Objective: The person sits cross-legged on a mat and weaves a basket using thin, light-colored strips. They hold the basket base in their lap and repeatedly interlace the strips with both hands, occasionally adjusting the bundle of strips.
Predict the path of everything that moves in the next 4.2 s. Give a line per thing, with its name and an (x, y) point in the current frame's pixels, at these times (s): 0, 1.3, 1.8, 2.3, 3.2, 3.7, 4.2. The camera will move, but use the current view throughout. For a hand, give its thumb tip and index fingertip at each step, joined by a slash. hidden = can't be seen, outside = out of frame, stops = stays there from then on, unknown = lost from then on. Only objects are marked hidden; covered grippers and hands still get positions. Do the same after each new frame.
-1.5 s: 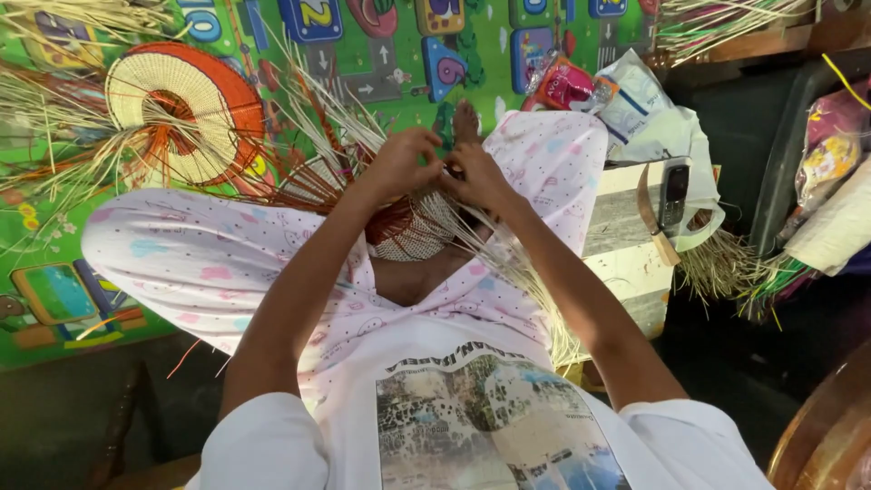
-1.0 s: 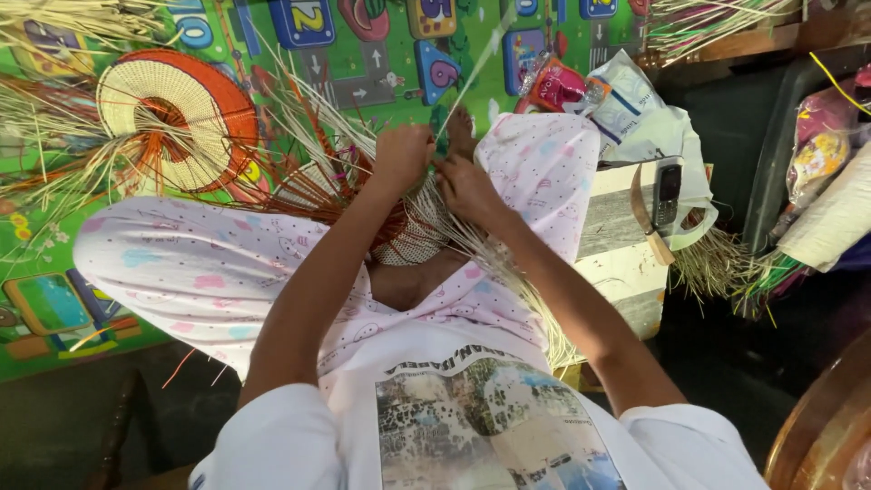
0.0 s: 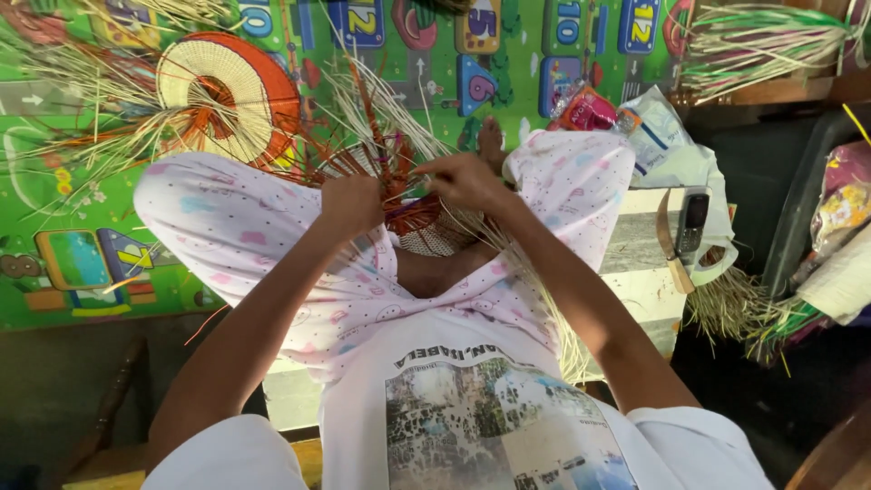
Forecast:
partly woven cream and red basket: (429, 220) (421, 215) (430, 218) (432, 233) (432, 239) stops
bundle of thin light-colored strips: (463, 208) (449, 181) (448, 177) (448, 177) (454, 207) (451, 193) (446, 190)
left hand: (382, 209)/(368, 207) (383, 216)/(382, 220) (381, 216)/(367, 217) (216, 157)/(202, 156) (389, 231)/(384, 266) (412, 98)/(417, 116) (349, 25)/(362, 37)
right hand: (423, 189)/(407, 171) (407, 144)/(405, 141) (392, 238)/(379, 224) (397, 240)/(374, 219) (467, 183)/(471, 173) (459, 194)/(460, 188) (491, 196)/(479, 182)

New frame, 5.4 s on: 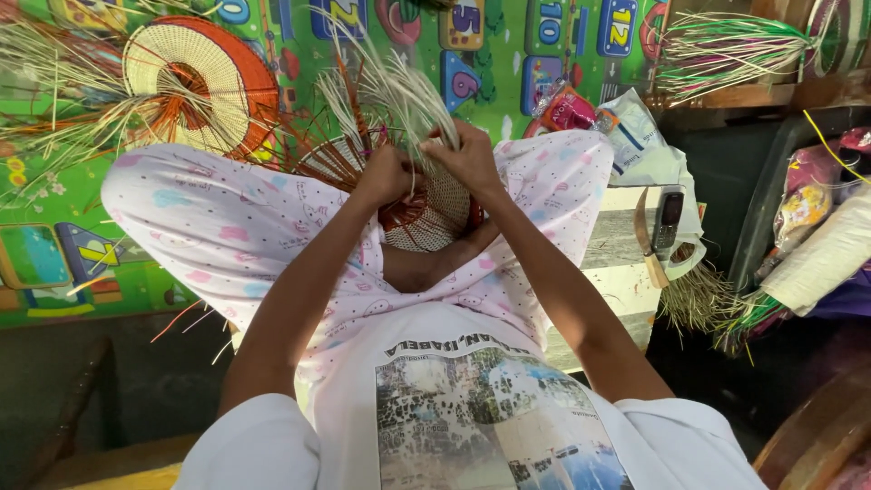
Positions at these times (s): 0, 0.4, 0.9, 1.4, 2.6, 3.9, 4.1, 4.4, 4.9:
left hand: (424, 186)/(414, 183) (426, 179)/(405, 192) (424, 174)/(411, 186) (433, 171)/(416, 170) (437, 175)/(437, 164) (434, 173)/(436, 155) (435, 173)/(430, 158) (440, 167)/(430, 163) (442, 166)/(437, 146)
right hand: (421, 153)/(429, 141) (435, 177)/(442, 173) (429, 165)/(437, 148) (433, 160)/(437, 152) (442, 172)/(447, 162) (440, 167)/(449, 165) (434, 157)/(452, 155) (445, 174)/(453, 170) (439, 167)/(448, 162)

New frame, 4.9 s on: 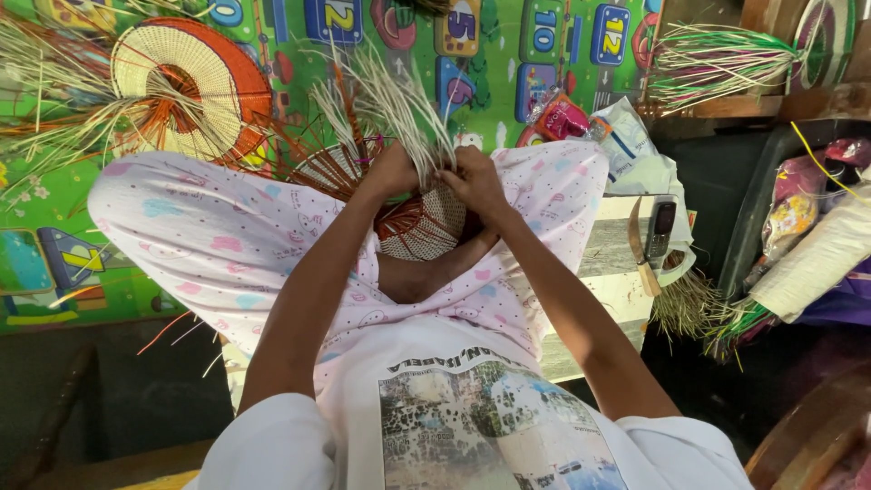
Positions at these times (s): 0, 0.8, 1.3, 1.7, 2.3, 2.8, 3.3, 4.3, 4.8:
partly woven cream and red basket: (421, 222) (428, 222) (425, 222) (430, 218) (430, 216) (428, 221) (425, 224) (431, 221) (438, 218)
left hand: (439, 172)/(434, 152) (434, 174)/(420, 174) (438, 175)/(426, 149) (433, 174)/(425, 171) (447, 172)/(437, 159) (450, 172)/(440, 161) (443, 178)/(436, 184) (428, 174)/(419, 178) (431, 170)/(417, 180)
right hand: (436, 173)/(445, 168) (445, 184)/(461, 187) (443, 177)/(446, 172) (440, 164)/(454, 159) (437, 153)/(443, 145) (436, 146)/(435, 143) (452, 171)/(458, 170) (453, 175)/(457, 173) (450, 152)/(453, 131)

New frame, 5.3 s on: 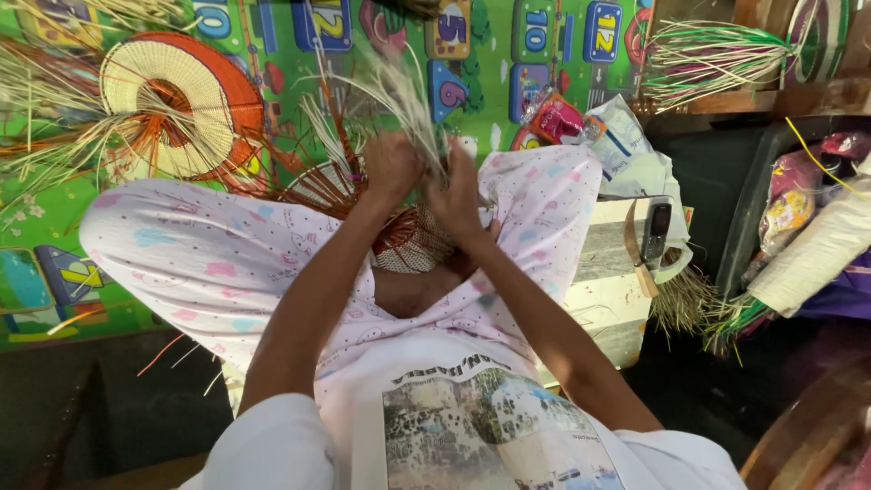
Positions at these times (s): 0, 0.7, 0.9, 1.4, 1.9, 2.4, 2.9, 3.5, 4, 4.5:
partly woven cream and red basket: (412, 238) (417, 191) (417, 191) (417, 191) (417, 191) (417, 191) (417, 191) (417, 191) (417, 191) (433, 192)
bundle of thin light-colored strips: (419, 122) (425, 164) (425, 156) (435, 149) (435, 149) (435, 149) (435, 149) (435, 149) (435, 149) (458, 167)
left hand: (413, 152)/(406, 165) (241, 5)/(264, 28) outside (182, 66)/(158, 53) (198, 106)/(148, 105) (139, 84)/(98, 99) (193, 157)/(168, 134) (114, 92)/(108, 106) (370, 101)/(370, 86) (452, 142)/(448, 126)
right hand: (425, 173)/(447, 137) (542, 278)/(545, 275) (605, 286)/(605, 276) (606, 180)/(620, 161) (556, 106)/(566, 91) (550, 109)/(561, 95) (552, 108)/(563, 97) (554, 109)/(565, 99) (507, 120)/(506, 103) (462, 141)/(456, 132)

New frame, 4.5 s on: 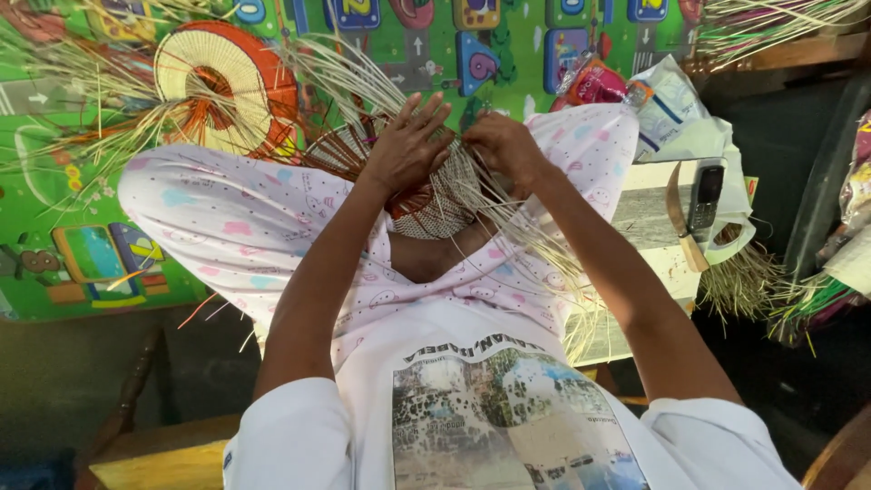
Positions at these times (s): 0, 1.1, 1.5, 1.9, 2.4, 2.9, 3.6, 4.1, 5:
partly woven cream and red basket: (433, 204) (432, 199) (435, 203) (435, 205) (431, 202) (434, 200) (422, 191) (429, 184) (435, 221)
bundle of thin light-colored strips: (460, 177) (452, 186) (454, 183) (452, 185) (455, 180) (454, 177) (444, 162) stops
left hand: (454, 151)/(450, 135) (471, 139)/(469, 136) (463, 137)/(450, 137) (472, 146)/(469, 135) (453, 142)/(444, 145) (459, 117)/(451, 122) (389, 178)/(382, 184) (385, 185)/(377, 185) (266, 315)/(256, 323)
right hand: (469, 147)/(461, 139) (524, 100)/(515, 100) (453, 164)/(458, 144) (559, 52)/(542, 49) (455, 163)/(454, 142) (462, 144)/(469, 150) (445, 126)/(449, 125) (420, 204)/(388, 173) (406, 219)/(386, 203)

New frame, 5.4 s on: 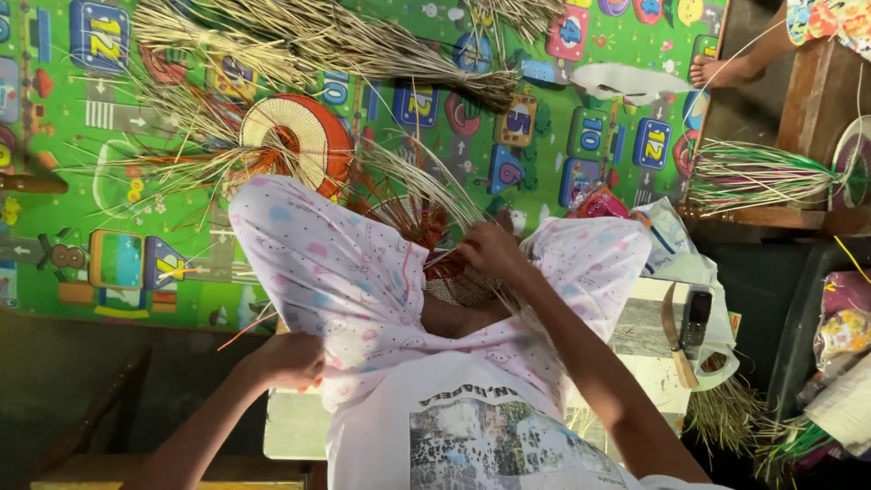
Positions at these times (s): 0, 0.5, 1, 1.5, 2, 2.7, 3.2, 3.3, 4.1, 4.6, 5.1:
bundle of thin light-colored strips: (463, 215) (490, 249) (472, 222) (522, 239) (475, 163) (462, 173) (455, 172) (451, 181) (461, 180) (468, 177) (470, 177)
left hand: (322, 370)/(310, 371) (488, 200)/(486, 211) (433, 128)/(417, 142) (461, 236)/(460, 243) (463, 234)/(451, 239) (471, 227)/(458, 233) (471, 228)/(469, 214) (462, 221)/(456, 208) (461, 220)/(454, 224) (461, 213)/(453, 210) (481, 208)/(473, 203)
right hand: (459, 244)/(464, 251) (498, 234)/(498, 230) (490, 222)/(491, 224) (493, 216)/(479, 212) (460, 201)/(465, 200) (467, 226)/(467, 217) (466, 223)/(471, 224) (473, 237)/(477, 226) (473, 215)/(474, 213) (471, 222)/(475, 216) (471, 215)/(479, 208)

